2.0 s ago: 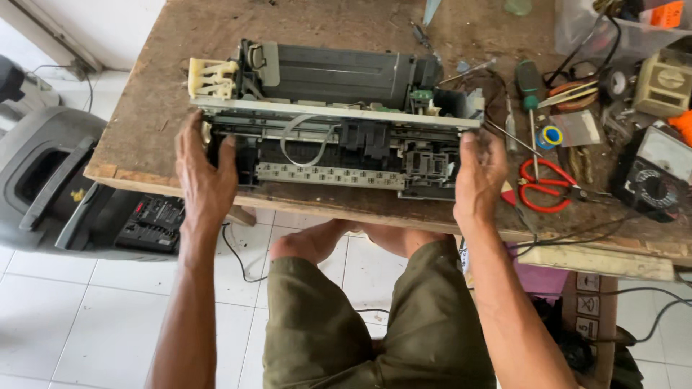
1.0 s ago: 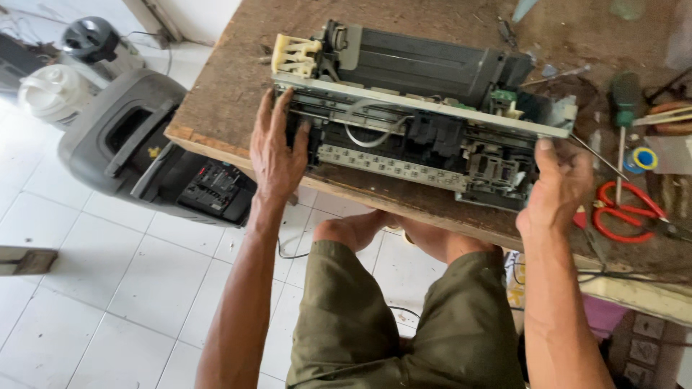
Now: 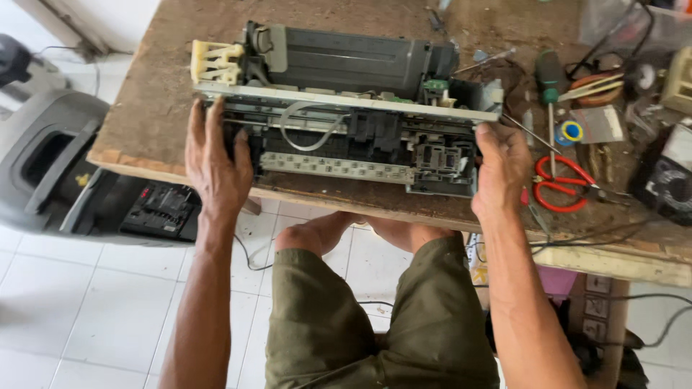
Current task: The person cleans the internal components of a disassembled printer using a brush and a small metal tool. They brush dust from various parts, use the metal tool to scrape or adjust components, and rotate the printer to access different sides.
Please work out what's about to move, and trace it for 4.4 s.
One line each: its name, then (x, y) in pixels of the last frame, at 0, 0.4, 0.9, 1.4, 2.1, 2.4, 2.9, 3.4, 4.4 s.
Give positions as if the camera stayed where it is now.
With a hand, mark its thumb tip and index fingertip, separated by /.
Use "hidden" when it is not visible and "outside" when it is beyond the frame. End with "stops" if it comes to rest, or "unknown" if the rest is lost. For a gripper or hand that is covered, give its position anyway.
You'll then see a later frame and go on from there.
left hand: (242, 133)/(219, 99) (238, 133)/(219, 101) (194, 108)/(208, 97) (205, 112)/(215, 114) (209, 112)/(201, 140) (203, 116)/(204, 134) (206, 123)/(210, 131) (207, 127)/(214, 133) (207, 112)/(206, 119)

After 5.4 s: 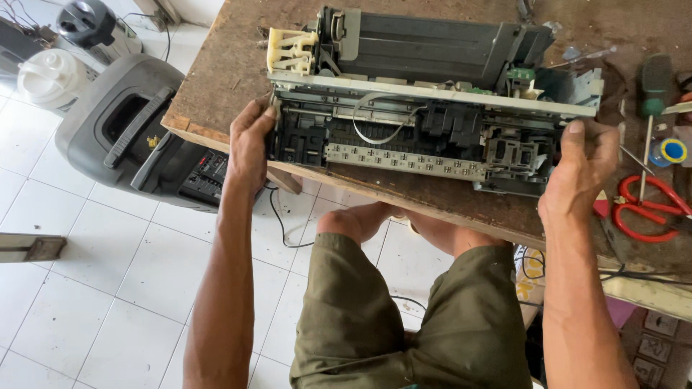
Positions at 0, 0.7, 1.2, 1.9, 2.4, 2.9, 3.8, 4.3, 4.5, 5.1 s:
left hand: (272, 111)/(282, 110) (266, 92)/(266, 116) (269, 88)/(265, 113) (273, 90)/(270, 112) (269, 97)/(269, 104) (271, 100)/(269, 101) (270, 90)/(271, 107) (270, 101)/(269, 111) (267, 93)/(265, 116) (274, 93)/(270, 114)
right hand: (575, 127)/(578, 130) (577, 126)/(576, 133) (577, 122)/(576, 130) (582, 124)/(579, 128) (586, 122)/(578, 124) (560, 113)/(571, 116) (576, 122)/(576, 126) stops

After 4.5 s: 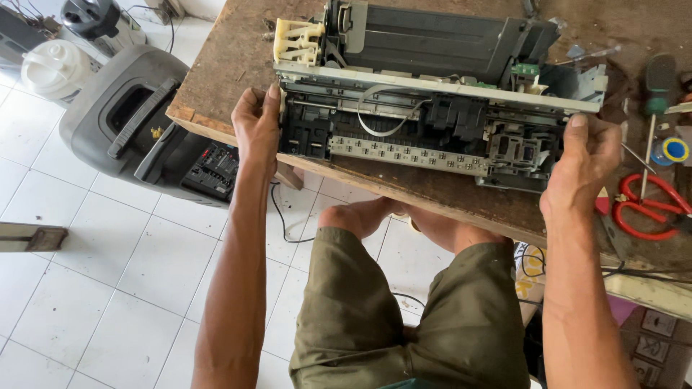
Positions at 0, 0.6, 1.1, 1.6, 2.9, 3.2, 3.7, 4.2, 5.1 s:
wooden paintbrush with red handle tip: (602, 196) (602, 196) (602, 196) (602, 196) (679, 147) outside outside outside (552, 27)
left hand: (274, 86)/(271, 108) (280, 86)/(275, 107) (274, 86)/(264, 116) (271, 96)/(270, 106) (374, 104)/(330, 57) (381, 146)/(339, 102) (417, 172)/(384, 133) stops
right hand: (580, 119)/(580, 123) (581, 120)/(580, 125) (583, 120)/(582, 123) (581, 115)/(581, 118) outside outside outside outside (569, 12)/(567, 22)

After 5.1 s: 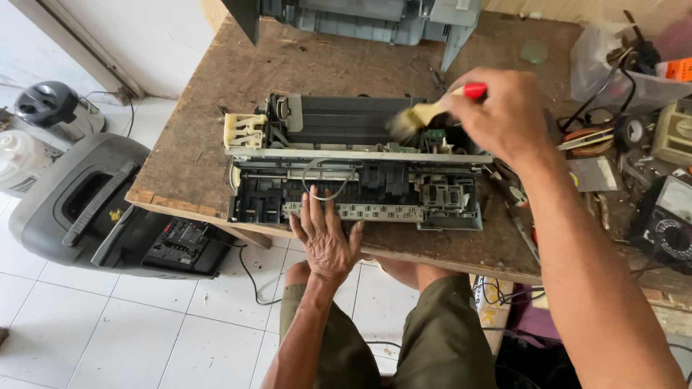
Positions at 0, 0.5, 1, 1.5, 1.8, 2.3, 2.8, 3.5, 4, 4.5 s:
wooden paintbrush with red handle tip: (435, 109) (477, 95) (539, 102) (533, 132) (548, 180) (492, 193) (495, 194) stops
left hand: (362, 223)/(329, 196) (359, 223)/(328, 194) (358, 223)/(328, 195) (358, 223)/(329, 196) (369, 226)/(328, 201) (409, 189)/(366, 165) (390, 192)/(348, 162) (403, 186)/(357, 129) (380, 202)/(368, 146) (378, 196)/(371, 148)
right hand: (445, 98)/(447, 102) (497, 99)/(491, 87) (559, 94)/(555, 94) (557, 131)/(550, 124) (566, 200)/(570, 191) (489, 210)/(494, 189) (491, 210)/(498, 193) stops

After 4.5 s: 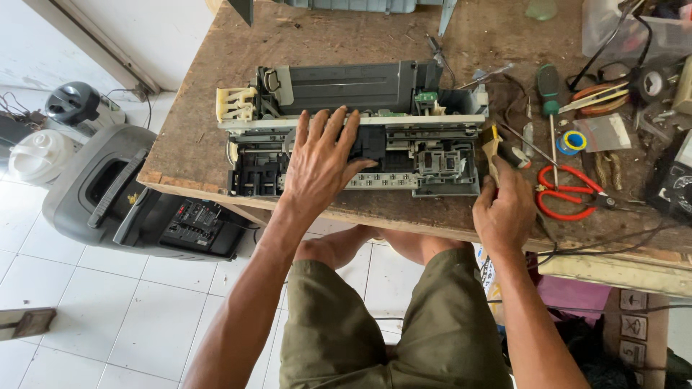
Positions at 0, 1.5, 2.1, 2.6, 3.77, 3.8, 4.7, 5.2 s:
wooden paintbrush with red handle tip: (493, 155) (492, 155) (490, 155) (490, 154) (490, 156) (491, 155) (516, 167) (361, 181)
left hand: (369, 164)/(357, 114) (376, 167)/(358, 114) (356, 160)/(343, 115) (361, 159)/(344, 116) (376, 159)/(343, 115) (375, 160)/(343, 114) (335, 159)/(342, 117) (331, 150)/(325, 111)
right hand: (490, 178)/(494, 158) (491, 179)/(494, 159) (489, 180)/(494, 160) (490, 179)/(493, 159) (489, 179)/(493, 159) (489, 179)/(493, 159) (514, 178)/(521, 166) (360, 190)/(356, 177)

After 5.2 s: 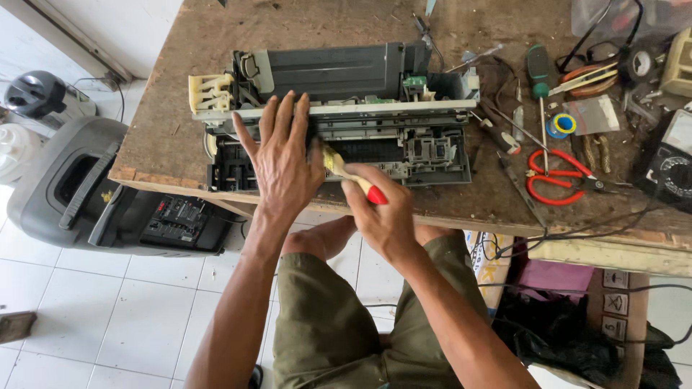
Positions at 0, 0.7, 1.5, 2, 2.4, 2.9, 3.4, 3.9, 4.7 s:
wooden paintbrush with red handle tip: (348, 173) (390, 149) (462, 164) (522, 162) (537, 152) (516, 131) (514, 130) (537, 136) (537, 136)
left hand: (316, 140)/(308, 98) (288, 149)/(305, 97) (291, 153)/(304, 99) (293, 153)/(305, 99) (295, 153)/(307, 97) (294, 154)/(305, 97) (313, 176)/(311, 126) (355, 194)/(349, 191) (318, 177)/(296, 158)
right hand: (347, 182)/(343, 168) (391, 160)/(393, 148) (466, 167)/(464, 158) (525, 160)/(523, 154) (524, 158)/(530, 142) (450, 152)/(469, 138) (466, 151)/(467, 142) (484, 92)/(496, 60) (444, 167)/(449, 145)

